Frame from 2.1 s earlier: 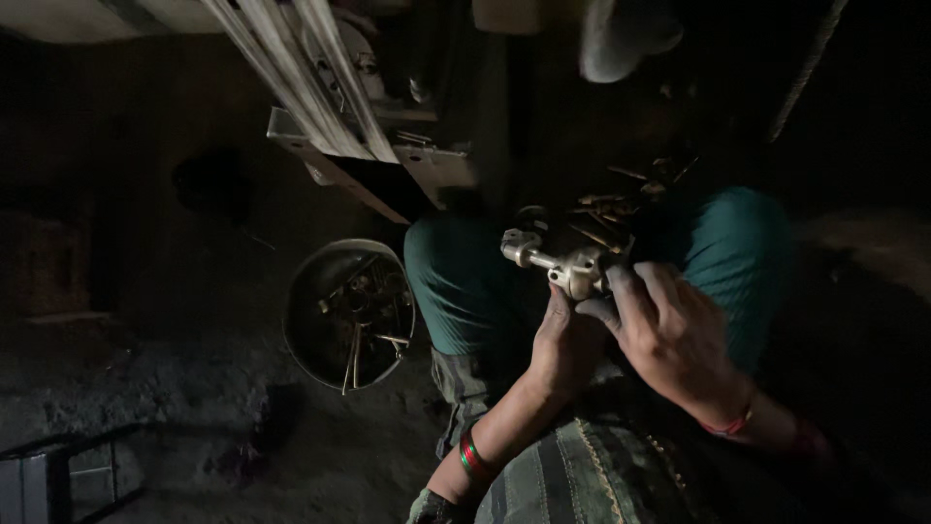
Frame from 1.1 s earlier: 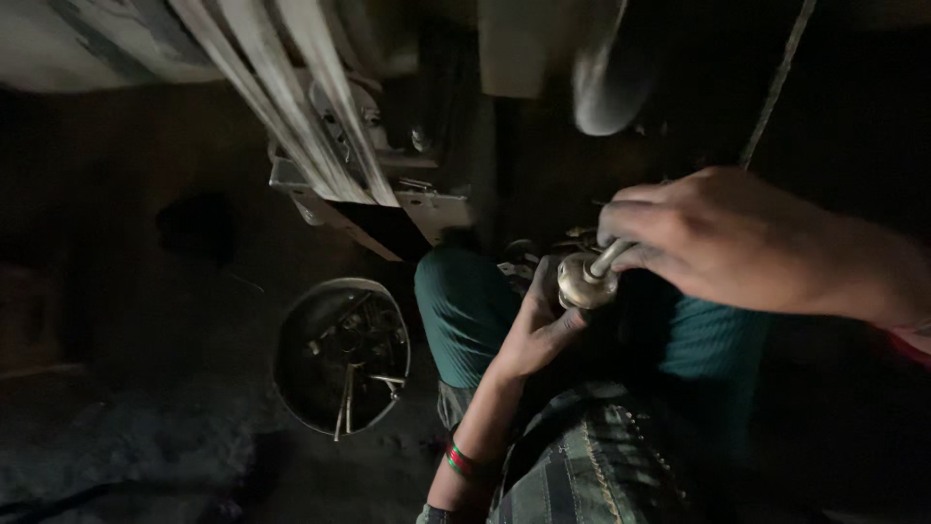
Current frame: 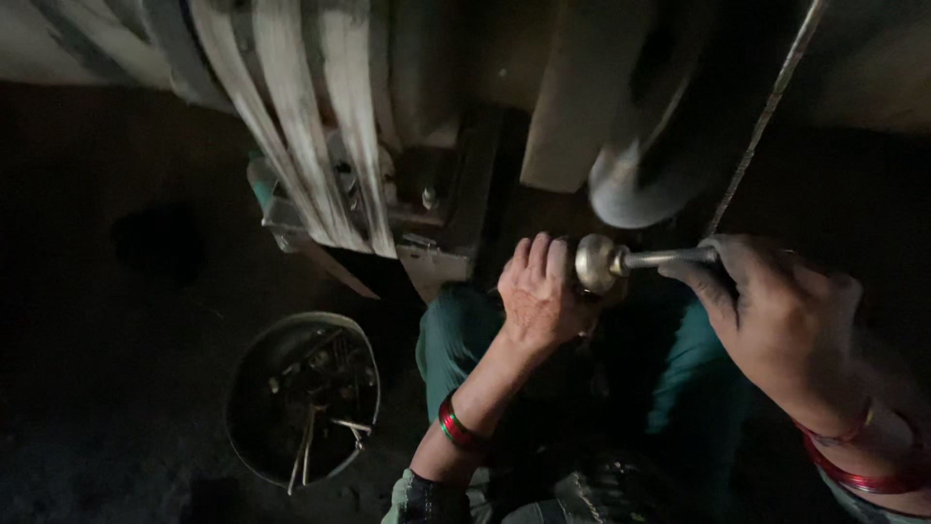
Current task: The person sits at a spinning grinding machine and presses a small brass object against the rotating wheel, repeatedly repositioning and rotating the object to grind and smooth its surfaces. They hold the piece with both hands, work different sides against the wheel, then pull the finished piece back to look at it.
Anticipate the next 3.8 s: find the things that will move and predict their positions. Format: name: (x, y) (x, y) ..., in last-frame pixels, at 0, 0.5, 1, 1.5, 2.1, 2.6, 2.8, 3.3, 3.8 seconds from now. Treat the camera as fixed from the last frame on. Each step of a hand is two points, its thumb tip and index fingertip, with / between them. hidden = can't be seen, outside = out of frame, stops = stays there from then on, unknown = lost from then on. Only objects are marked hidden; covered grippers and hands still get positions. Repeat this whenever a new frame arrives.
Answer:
brass fitting with threaded rod: (617, 262) (576, 237) (587, 238) (575, 216) (587, 237) (599, 249) (590, 243) (575, 231) (583, 238)
left hand: (613, 288)/(567, 242) (576, 260)/(542, 211) (568, 265)/(546, 206) (558, 249)/(546, 193) (562, 263)/(520, 238) (586, 275)/(588, 210) (575, 286)/(568, 208) (555, 265)/(546, 189) (555, 265)/(554, 203)
right hand: (673, 271)/(718, 258) (649, 235)/(669, 231) (650, 249)/(673, 251) (646, 226)/(664, 249) (662, 259)/(667, 278) (642, 265)/(665, 245) (634, 247)/(653, 237) (620, 246)/(640, 233) (619, 254)/(650, 261)

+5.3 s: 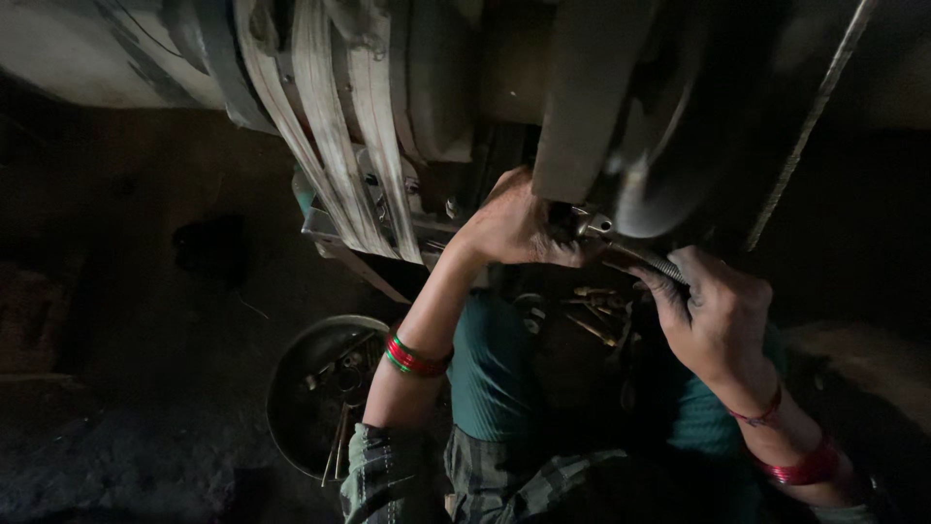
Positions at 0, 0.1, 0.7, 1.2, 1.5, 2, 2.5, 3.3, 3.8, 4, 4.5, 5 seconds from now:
brass fitting with threaded rod: (604, 234) (606, 234) (611, 285) (625, 263) (620, 254) (610, 261) (601, 235) (601, 234) (606, 253) (609, 244) (618, 230) (625, 257)
left hand: (585, 258)/(591, 192) (584, 255)/(588, 191) (593, 300)/(586, 249) (599, 296)/(570, 221) (593, 287)/(589, 224) (585, 291)/(583, 228) (577, 259)/(583, 204) (572, 263)/(580, 203) (569, 286)/(567, 202) (581, 267)/(585, 197) (589, 260)/(602, 202) (593, 290)/(581, 212)
right hand: (638, 265)/(657, 254) (642, 265)/(653, 231) (649, 306)/(676, 303) (666, 277)/(681, 278) (659, 271)/(672, 264) (647, 287)/(671, 288) (628, 260)/(662, 268) (636, 259)/(658, 249) (637, 288)/(671, 275) (638, 274)/(673, 263) (649, 261)/(680, 263) (662, 282)/(688, 276)

